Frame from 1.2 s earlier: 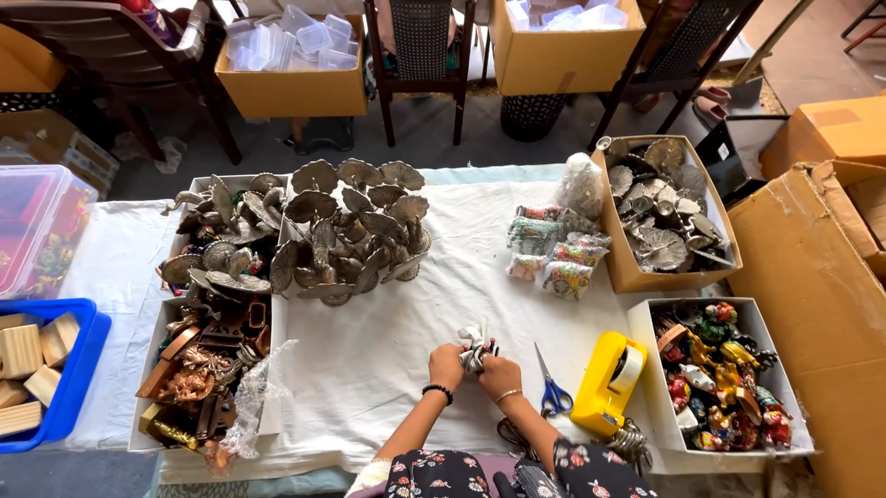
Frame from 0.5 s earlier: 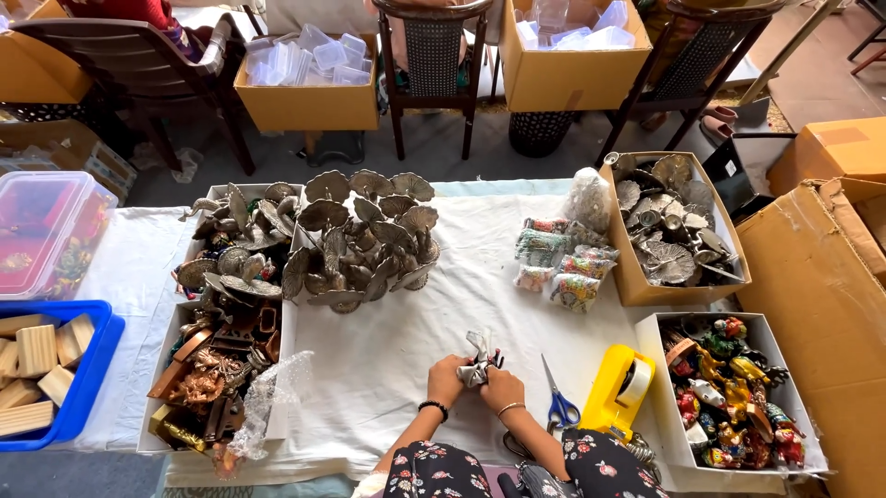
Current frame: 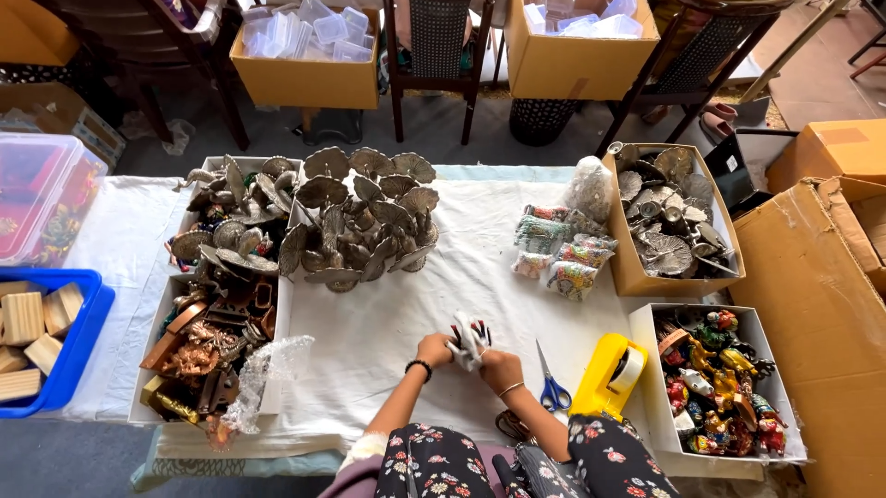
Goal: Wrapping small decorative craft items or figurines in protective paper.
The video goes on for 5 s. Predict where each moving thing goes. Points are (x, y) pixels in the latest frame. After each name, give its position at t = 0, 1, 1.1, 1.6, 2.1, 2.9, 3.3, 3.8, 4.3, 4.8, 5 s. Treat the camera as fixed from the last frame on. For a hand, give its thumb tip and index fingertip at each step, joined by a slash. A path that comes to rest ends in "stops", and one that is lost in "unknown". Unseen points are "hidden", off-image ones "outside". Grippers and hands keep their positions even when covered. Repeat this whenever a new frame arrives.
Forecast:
small figurine in printed wrapping paper: (468, 343) (453, 325) (441, 335) (463, 339) (451, 360) (442, 368) (459, 352) (457, 356) (454, 360) (446, 358) (443, 359)
left hand: (454, 353)/(458, 344) (459, 354)/(459, 354) (458, 357)/(459, 357) (461, 362)/(461, 350) (462, 382)/(456, 351) (438, 374)/(432, 342) (441, 372)/(413, 330) (459, 382)/(441, 351) (453, 374)/(434, 352) (446, 375)/(434, 361) (443, 370)/(432, 355)
right hand: (479, 359)/(474, 354) (469, 315)/(464, 301) (459, 334)/(449, 316) (471, 314)/(470, 319) (454, 363)/(453, 347) (455, 376)/(445, 347) (443, 366)/(439, 347) (457, 350)/(453, 343) (461, 358)/(451, 354) (450, 363)/(441, 353) (452, 354)/(449, 343)

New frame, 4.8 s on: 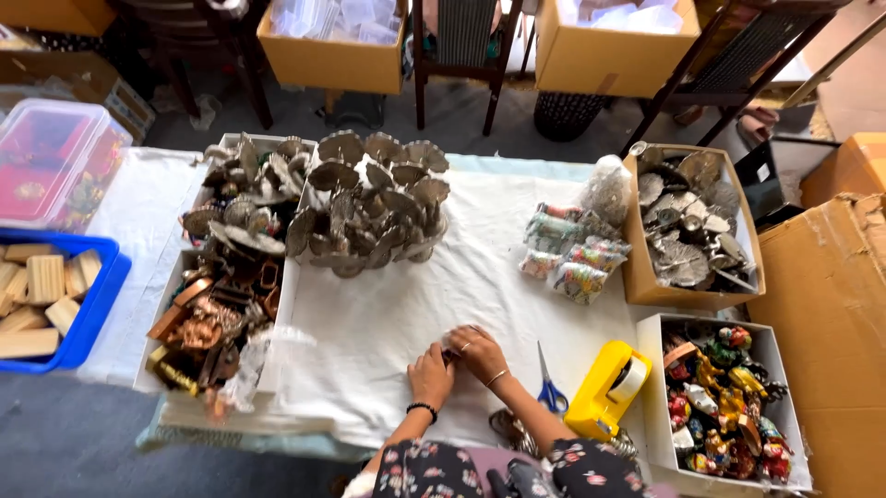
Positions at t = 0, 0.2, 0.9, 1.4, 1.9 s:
small figurine in printed wrapping paper: (450, 346) (447, 347) (471, 334) (465, 339) (461, 350)
left hand: (449, 362)/(438, 348) (446, 357)/(436, 341) (459, 332)/(453, 347) stops
right hand: (453, 351)/(445, 341) (456, 342)/(453, 331) (490, 295)/(488, 295) (472, 359)/(460, 329) (470, 371)/(459, 352)

